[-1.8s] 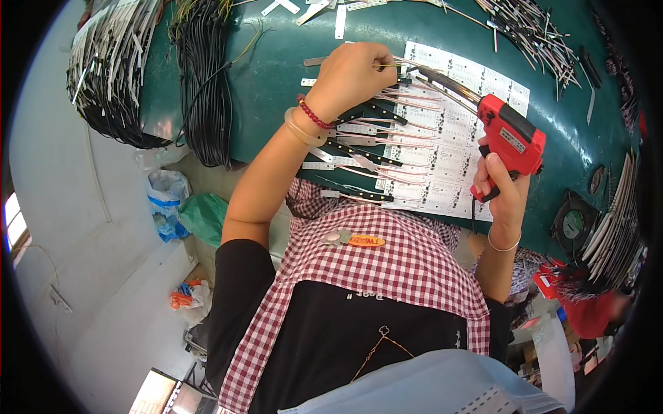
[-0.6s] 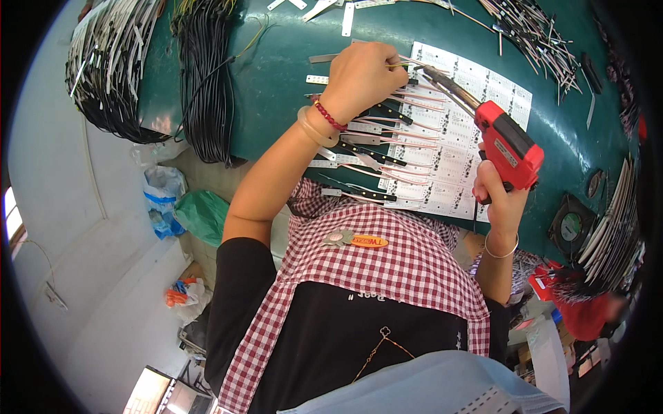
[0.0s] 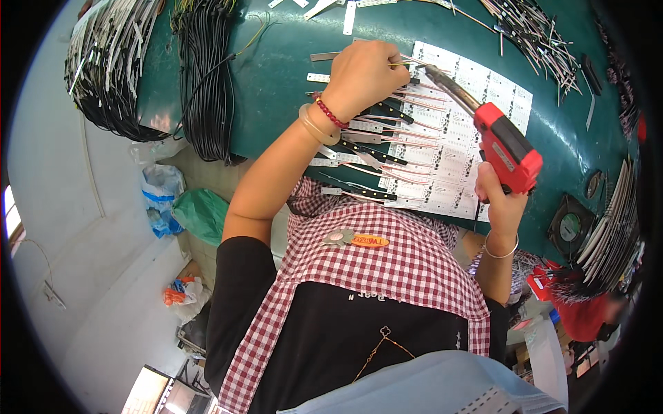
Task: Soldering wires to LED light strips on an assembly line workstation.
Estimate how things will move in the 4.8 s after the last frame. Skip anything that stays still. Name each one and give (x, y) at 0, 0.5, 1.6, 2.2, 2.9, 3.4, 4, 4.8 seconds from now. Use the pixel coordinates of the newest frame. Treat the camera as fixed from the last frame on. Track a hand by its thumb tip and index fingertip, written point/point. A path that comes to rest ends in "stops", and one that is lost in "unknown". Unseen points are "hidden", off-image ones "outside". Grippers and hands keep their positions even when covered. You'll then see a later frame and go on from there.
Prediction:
red soldering gun: (499, 142) (500, 141) (491, 136) (538, 162) (561, 201) (510, 174) (507, 175) (538, 185)
black cable with yellow and green leads: (399, 63) (403, 61) (410, 63) (403, 61) (326, 109) stops
black cable with yellow and green leads: hidden hidden hidden hidden (224, 99) (298, 200) (305, 197) (333, 167)
left hand: (400, 71)/(392, 70) (397, 62)/(392, 66) (402, 67)/(391, 65) (398, 64)/(386, 64) (308, 30)/(311, 30) (450, 188)/(451, 185) (428, 157)/(423, 154) (404, 94)/(396, 93)
right hand: (476, 166)/(487, 151) (488, 162)/(490, 143) (473, 161)/(478, 150) (520, 181)/(516, 159) (542, 211)/(540, 185) (455, 198)/(482, 166) (455, 185)/(478, 166) (497, 188)/(515, 169)

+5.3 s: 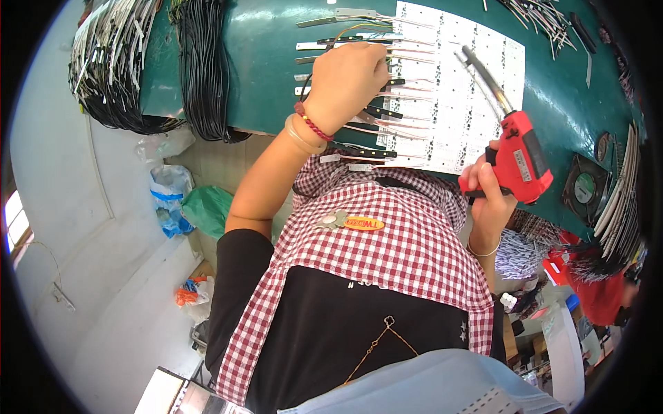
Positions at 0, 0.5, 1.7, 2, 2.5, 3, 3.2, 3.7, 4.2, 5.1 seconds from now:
red soldering gun: (517, 151) (484, 146) (486, 144) (487, 143) (486, 142) (506, 143) (507, 143) (492, 139) (497, 141) (484, 140)
black cable with yellow and green leads: (390, 64) (395, 64) (395, 63) (395, 63) (394, 62) (393, 59) (391, 56) (392, 56) (391, 61) (312, 104)
left hand: (378, 64)/(374, 62) (382, 66)/(377, 66) (382, 67)/(379, 66) (382, 68)/(377, 67) (382, 67)/(378, 69) (383, 65)/(376, 69) (387, 59)/(382, 56) (384, 61)/(384, 53) (383, 61)/(383, 56) (386, 62)/(381, 65)
right hand: (487, 162)/(497, 141) (461, 167)/(464, 148) (462, 164)/(464, 151) (465, 164)/(466, 150) (464, 164)/(465, 156) (480, 162)/(480, 143) (481, 161)/(482, 141) (468, 160)/(469, 141) (470, 160)/(472, 142) (460, 163)/(460, 153)

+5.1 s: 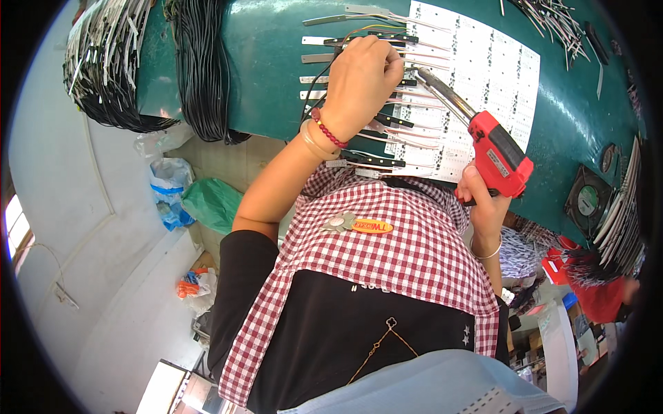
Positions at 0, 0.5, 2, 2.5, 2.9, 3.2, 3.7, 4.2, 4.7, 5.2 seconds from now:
red soldering gun: (493, 148) (493, 149) (550, 164) (530, 175) (500, 181) (498, 176) (482, 178) (479, 177) (475, 179) (485, 182)
black cable with yellow and green leads: hidden hidden (184, 91) (262, 136) (285, 130) (286, 138) (294, 135) stops
left hand: (395, 63)/(389, 66) (395, 63)/(390, 63) (161, 41)/(162, 45) (387, 117)/(384, 112) (384, 103)/(381, 102) (386, 112)/(381, 110) (382, 106)/(375, 106) (381, 105)/(374, 104) (384, 104)/(377, 103) (386, 106)/(381, 105)
right hand: (467, 170)/(468, 159) (467, 170)/(468, 165) (521, 171)/(525, 152) (499, 185)/(501, 160) (474, 194)/(475, 172) (471, 191)/(474, 166) (460, 197)/(464, 176) (457, 195)/(461, 178) (450, 197)/(454, 187) (459, 199)/(467, 181)

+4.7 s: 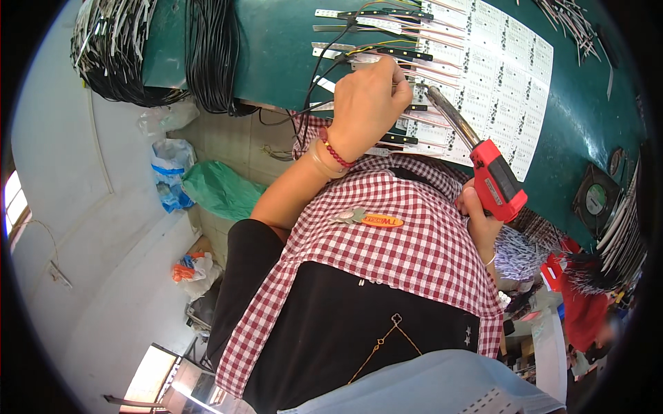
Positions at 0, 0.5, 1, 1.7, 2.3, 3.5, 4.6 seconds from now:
red soldering gun: (491, 173) (501, 177) (495, 173) (496, 174) (518, 162) (565, 165) (525, 139)
black cable with yellow and green leads: (305, 111) (305, 111) (306, 111) (306, 111) (309, 104) (320, 93) (320, 93)
black cable with yellow and green leads: hidden hidden hidden hidden hidden (181, 54) (462, 145)
left hand: (401, 84)/(395, 83) (403, 86)/(399, 84) (400, 85)/(394, 85) (401, 83)/(393, 83) (407, 73)/(399, 72) outside (460, 146)/(458, 136)
right hand: (465, 189)/(469, 179) (473, 192)/(482, 175) (469, 190)/(475, 178) (471, 192)/(474, 182) (493, 173)/(494, 151) (542, 174)/(543, 150) (477, 152)/(499, 130)

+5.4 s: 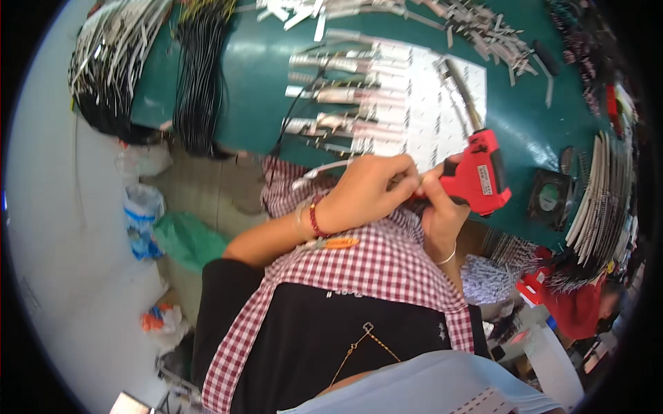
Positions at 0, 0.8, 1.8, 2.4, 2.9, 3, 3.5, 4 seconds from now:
red soldering gun: (478, 169) (457, 200) (449, 211) (451, 211) (457, 212) (460, 211) (453, 211) (464, 210)
black cable with yellow and green leads: (412, 176) (356, 141) (366, 143) stops
left hand: (410, 182)/(407, 179) (355, 142)/(352, 142) (356, 142)/(351, 143) (354, 142)/(351, 143) (355, 145)/(352, 144) (356, 145)/(352, 144) (358, 144)/(352, 145) (358, 143)/(358, 144)
right hand: (428, 176)/(448, 157) (446, 215)/(441, 197) (427, 225)/(433, 219) (429, 229)/(434, 219) (431, 230)/(435, 219) (434, 228)/(438, 218) (427, 230)/(432, 219) (443, 225)/(444, 209)

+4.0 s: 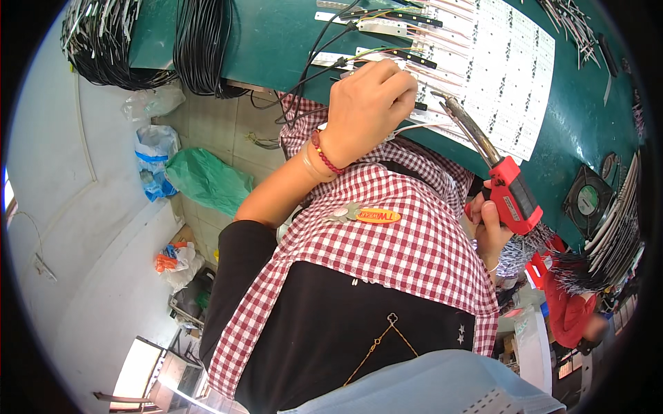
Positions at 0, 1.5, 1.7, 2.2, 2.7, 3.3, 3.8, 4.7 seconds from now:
red soldering gun: (510, 190) (535, 182) (541, 186) (551, 189) (570, 173) (543, 169) (522, 171) (523, 166)
black cable with yellow and green leads: (417, 94) (342, 103) stops
black cable with yellow and green leads: hidden hidden hidden (201, 39) (232, 88) (499, 156) (450, 162) (462, 162)
left hand: (405, 89)/(404, 90) outside outside outside/(187, 2) (475, 73)/(478, 57) (490, 156)/(491, 144) (458, 161)/(457, 157) (461, 151)/(456, 147)
right hand: (485, 203)/(487, 182) (516, 193)/(512, 173) (524, 195)/(520, 176) (535, 195)/(532, 176) (542, 175)/(548, 147) (500, 157)/(527, 143) (473, 160)/(500, 143) (478, 166)/(497, 145)

